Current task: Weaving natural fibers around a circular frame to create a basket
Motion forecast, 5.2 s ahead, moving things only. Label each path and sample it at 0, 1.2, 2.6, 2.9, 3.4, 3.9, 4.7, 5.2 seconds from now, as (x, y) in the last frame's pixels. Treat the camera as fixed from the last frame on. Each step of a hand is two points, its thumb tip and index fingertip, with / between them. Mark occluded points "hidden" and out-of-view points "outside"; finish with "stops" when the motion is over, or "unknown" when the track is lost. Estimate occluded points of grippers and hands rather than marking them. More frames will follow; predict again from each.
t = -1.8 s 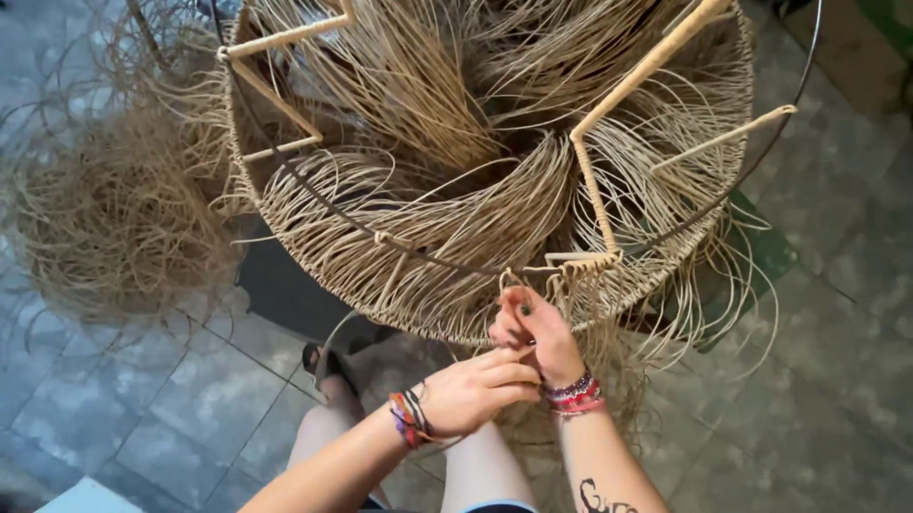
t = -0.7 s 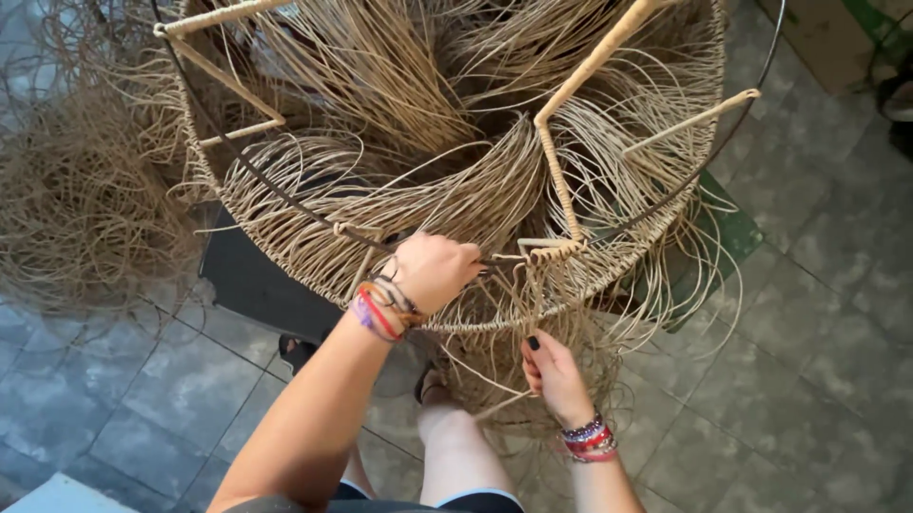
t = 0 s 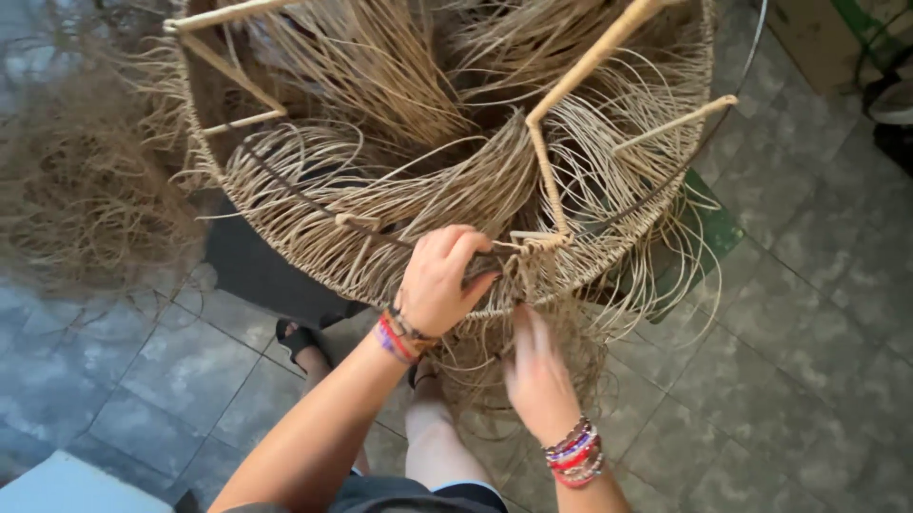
left hand: (491, 275)/(488, 255) (45, 128)/(66, 126) outside outside outside outside outside outside
right hand: (507, 361)/(515, 307) (125, 150)/(110, 115) outside outside outside outside outside outside

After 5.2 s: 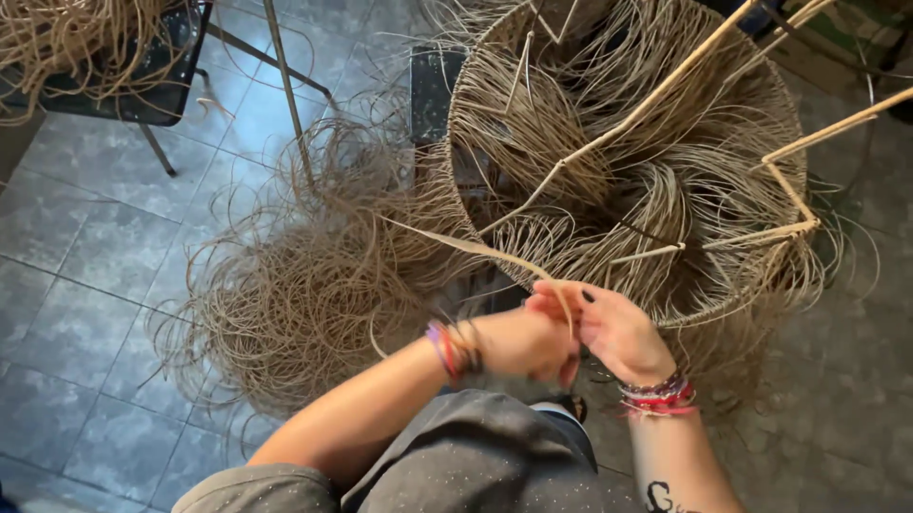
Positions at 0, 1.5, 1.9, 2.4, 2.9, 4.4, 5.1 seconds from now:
tan fiber strand: (556, 292) (504, 346) (498, 260) (509, 225) (528, 217) (598, 262) (564, 305)
left hand: (560, 322)/(560, 341) (441, 203)/(468, 203) (493, 286)/(507, 268) (516, 319)/(510, 329) (514, 337)/(515, 347) (535, 278)/(548, 214) (570, 261)/(605, 249)
right hand: (577, 305)/(545, 292) (545, 299)/(517, 286) (522, 264)/(501, 229) (523, 234)/(486, 245) (545, 257)/(511, 254) (587, 279)/(562, 287) (546, 330)/(533, 353)

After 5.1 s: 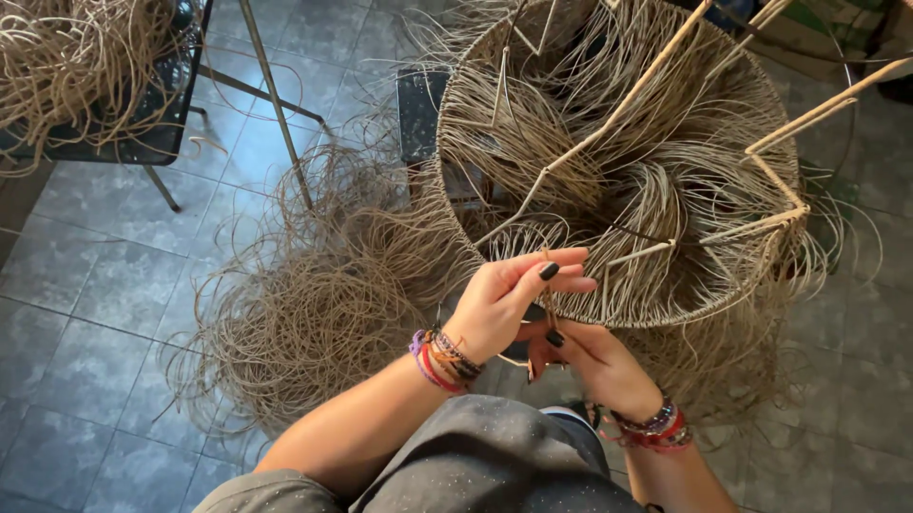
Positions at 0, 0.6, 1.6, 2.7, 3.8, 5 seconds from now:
tan fiber strand: (551, 306) (573, 292) (653, 322) (792, 374) (850, 348) (900, 343)
left hand: (551, 262)/(585, 247) (543, 231)/(581, 229) (589, 302)/(589, 277) (663, 333)/(674, 346) (727, 358)/(714, 336) (856, 304)/(844, 293)
right hand: (536, 332)/(526, 356) (594, 310)/(581, 304) (701, 346)/(680, 345) (865, 409)/(839, 421) outside (906, 299)/(896, 303)

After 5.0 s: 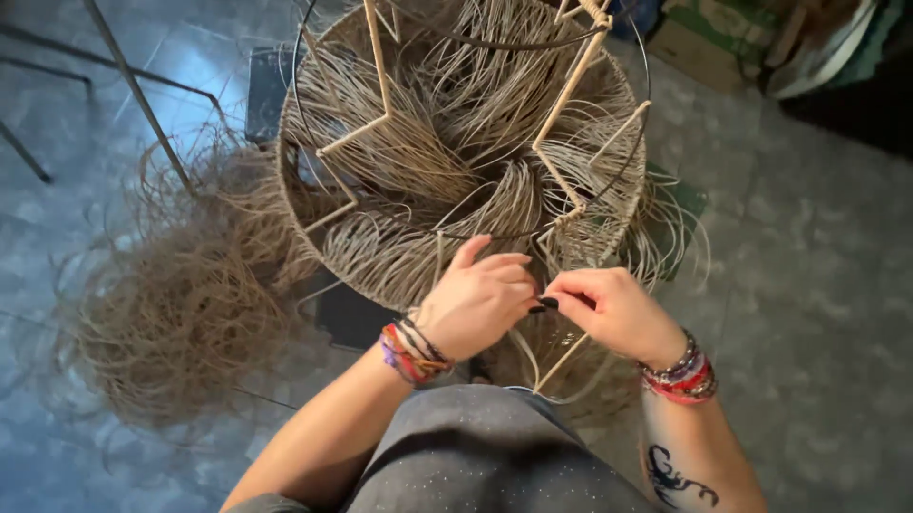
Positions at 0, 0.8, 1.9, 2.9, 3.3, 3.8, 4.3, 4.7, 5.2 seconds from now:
tan fiber strand: (553, 349) (548, 256) (490, 254) (561, 229) (527, 201) (529, 211) (556, 243) (519, 243) (521, 246)
left hand: (527, 308)/(526, 296) (454, 265)/(450, 285) (464, 233)/(479, 255) (533, 259)/(546, 285) (516, 223)/(543, 230) (521, 241)/(533, 266) (527, 262)/(521, 273) (438, 269)/(447, 265) (441, 250)/(434, 259)
right hand: (555, 304)/(551, 308) (594, 244)/(578, 213) (537, 299)/(531, 294) (570, 230)/(545, 236) (540, 315)/(546, 312) (547, 284)/(542, 292) (628, 227)/(582, 186) (600, 228)/(573, 224) (592, 251)/(595, 261)

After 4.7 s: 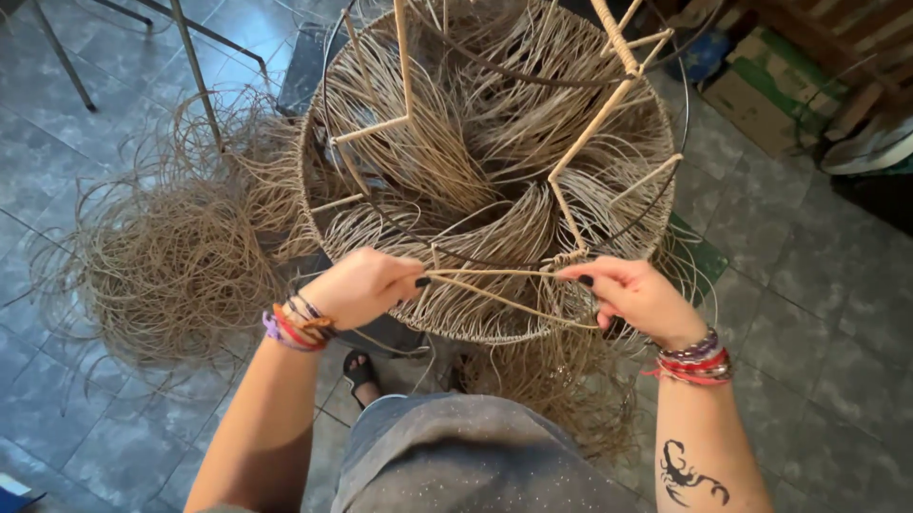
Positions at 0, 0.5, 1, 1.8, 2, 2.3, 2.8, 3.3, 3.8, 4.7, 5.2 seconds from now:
tan fiber strand: (499, 279) (502, 281) (498, 289) (509, 263) (515, 270) (513, 299) (521, 280) (514, 276) (508, 287) stops
left hand: (410, 288)/(421, 284) (418, 269)/(410, 276) (431, 293)/(437, 285) (504, 289)/(498, 259) (500, 278)/(498, 275) (507, 326)/(498, 330) (519, 268)/(517, 265) (508, 299)/(506, 298) (505, 306)/(508, 308) (508, 321)/(510, 328) (515, 302)/(519, 297)
right hand: (587, 282)/(560, 271) (576, 302)/(578, 312) (576, 305)/(568, 304) (516, 258)/(516, 259) (526, 284)/(529, 262) (520, 309)/(504, 299) (522, 297)/(525, 288) (526, 299)/(519, 301) (518, 303)/(516, 299) (518, 297)/(514, 288) (518, 296)/(512, 287)

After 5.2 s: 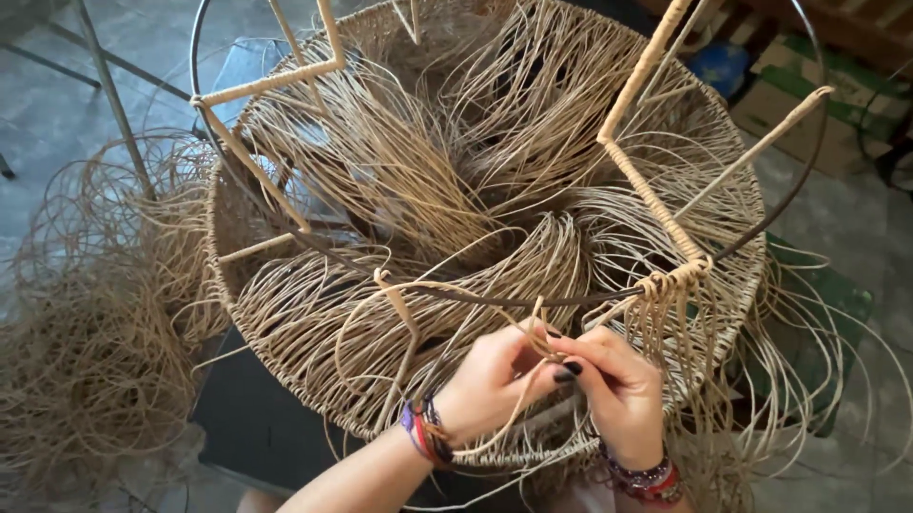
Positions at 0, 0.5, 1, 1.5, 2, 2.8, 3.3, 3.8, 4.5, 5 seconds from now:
tan fiber strand: (539, 342) (543, 343) (540, 352) (539, 358) (537, 348) (535, 354) (532, 352) (526, 354) (520, 352) (507, 356)
left hand: (567, 374)/(571, 363) (562, 375)/(559, 387) (558, 420)/(558, 425) (550, 440)/(548, 443) (553, 393)/(551, 412) (552, 404)/(556, 417) (536, 432)/(531, 429) (546, 384)/(549, 386) (519, 368)/(514, 366) (500, 383)/(495, 351)
right hand: (572, 359)/(557, 343) (571, 357)/(566, 355) (568, 367)/(564, 367) (569, 362)/(564, 362) (572, 356)/(566, 356) (569, 360)/(565, 363) (567, 357)/(561, 359) (565, 361)/(556, 353) (547, 367)/(545, 369) (538, 384)/(536, 383)

